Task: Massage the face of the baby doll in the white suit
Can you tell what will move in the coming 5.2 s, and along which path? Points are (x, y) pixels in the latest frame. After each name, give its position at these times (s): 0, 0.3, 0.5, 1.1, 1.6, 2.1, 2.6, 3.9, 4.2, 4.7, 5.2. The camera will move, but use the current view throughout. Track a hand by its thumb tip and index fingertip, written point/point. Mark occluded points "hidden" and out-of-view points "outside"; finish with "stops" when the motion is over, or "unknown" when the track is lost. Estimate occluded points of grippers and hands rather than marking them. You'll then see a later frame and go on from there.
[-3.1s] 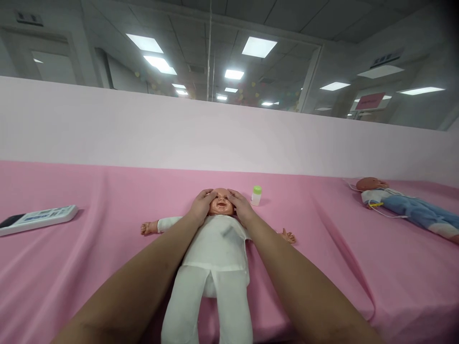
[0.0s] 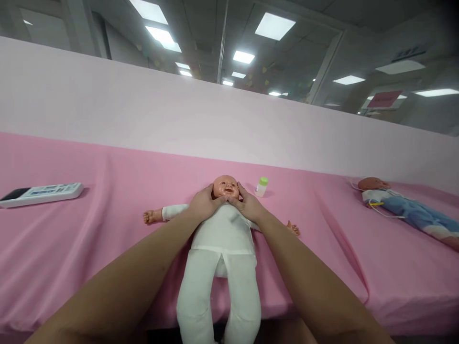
left hand: (228, 196)/(221, 189) (227, 195)/(221, 191) (227, 195)/(221, 190) (222, 191)/(221, 189) (224, 191)/(220, 189) (227, 195)/(222, 190) (227, 198)/(218, 188) (226, 198)/(219, 189) (225, 196)/(219, 189) (217, 190)/(217, 189) (226, 198)/(219, 190)

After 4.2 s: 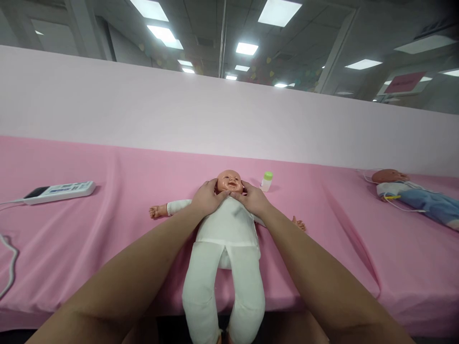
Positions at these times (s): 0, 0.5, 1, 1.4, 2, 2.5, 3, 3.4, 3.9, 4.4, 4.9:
left hand: (228, 191)/(222, 184) (220, 185)/(220, 184) (229, 193)/(222, 185) (228, 193)/(222, 185) (220, 185)/(220, 184) (228, 192)/(221, 183) (224, 188)/(223, 184) (220, 185)/(220, 184) (227, 190)/(223, 185) (227, 191)/(221, 185) (224, 186)/(221, 186)
right hand: (231, 193)/(234, 184) (236, 188)/(235, 182) (230, 196)/(234, 183) (231, 196)/(235, 184) (237, 188)/(236, 183) (229, 193)/(235, 184) (234, 190)/(233, 185) (237, 185)/(233, 184) (231, 193)/(236, 184) (234, 190)/(234, 183) (236, 186)/(233, 184)

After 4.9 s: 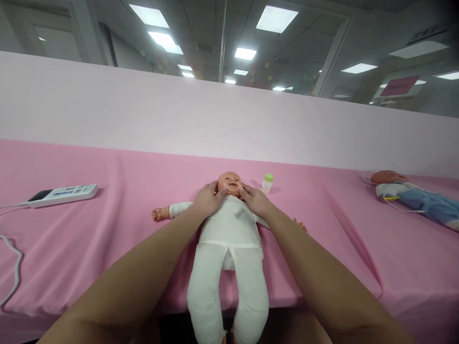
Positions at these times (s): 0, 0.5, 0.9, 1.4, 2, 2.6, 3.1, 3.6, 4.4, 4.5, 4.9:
right hand: (238, 187)/(235, 185) (233, 196)/(238, 185) (235, 194)/(236, 186) stops

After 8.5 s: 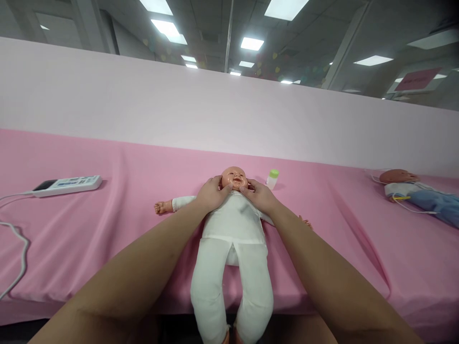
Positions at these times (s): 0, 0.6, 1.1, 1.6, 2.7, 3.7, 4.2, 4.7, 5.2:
left hand: (231, 185)/(227, 182) (231, 185)/(226, 182) (231, 185)/(225, 182) (232, 186)/(226, 182) (231, 185)/(226, 183) (228, 185)/(224, 181) (227, 186)/(222, 182) (225, 186)/(222, 182) (222, 187)/(216, 180)

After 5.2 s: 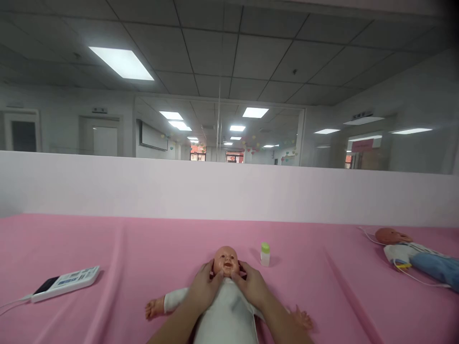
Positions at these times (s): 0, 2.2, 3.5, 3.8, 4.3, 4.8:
right hand: (233, 274)/(233, 262) (229, 275)/(230, 262) (232, 266)/(238, 257) (233, 266)/(238, 258) (237, 256)/(239, 263) (236, 260)/(239, 261)

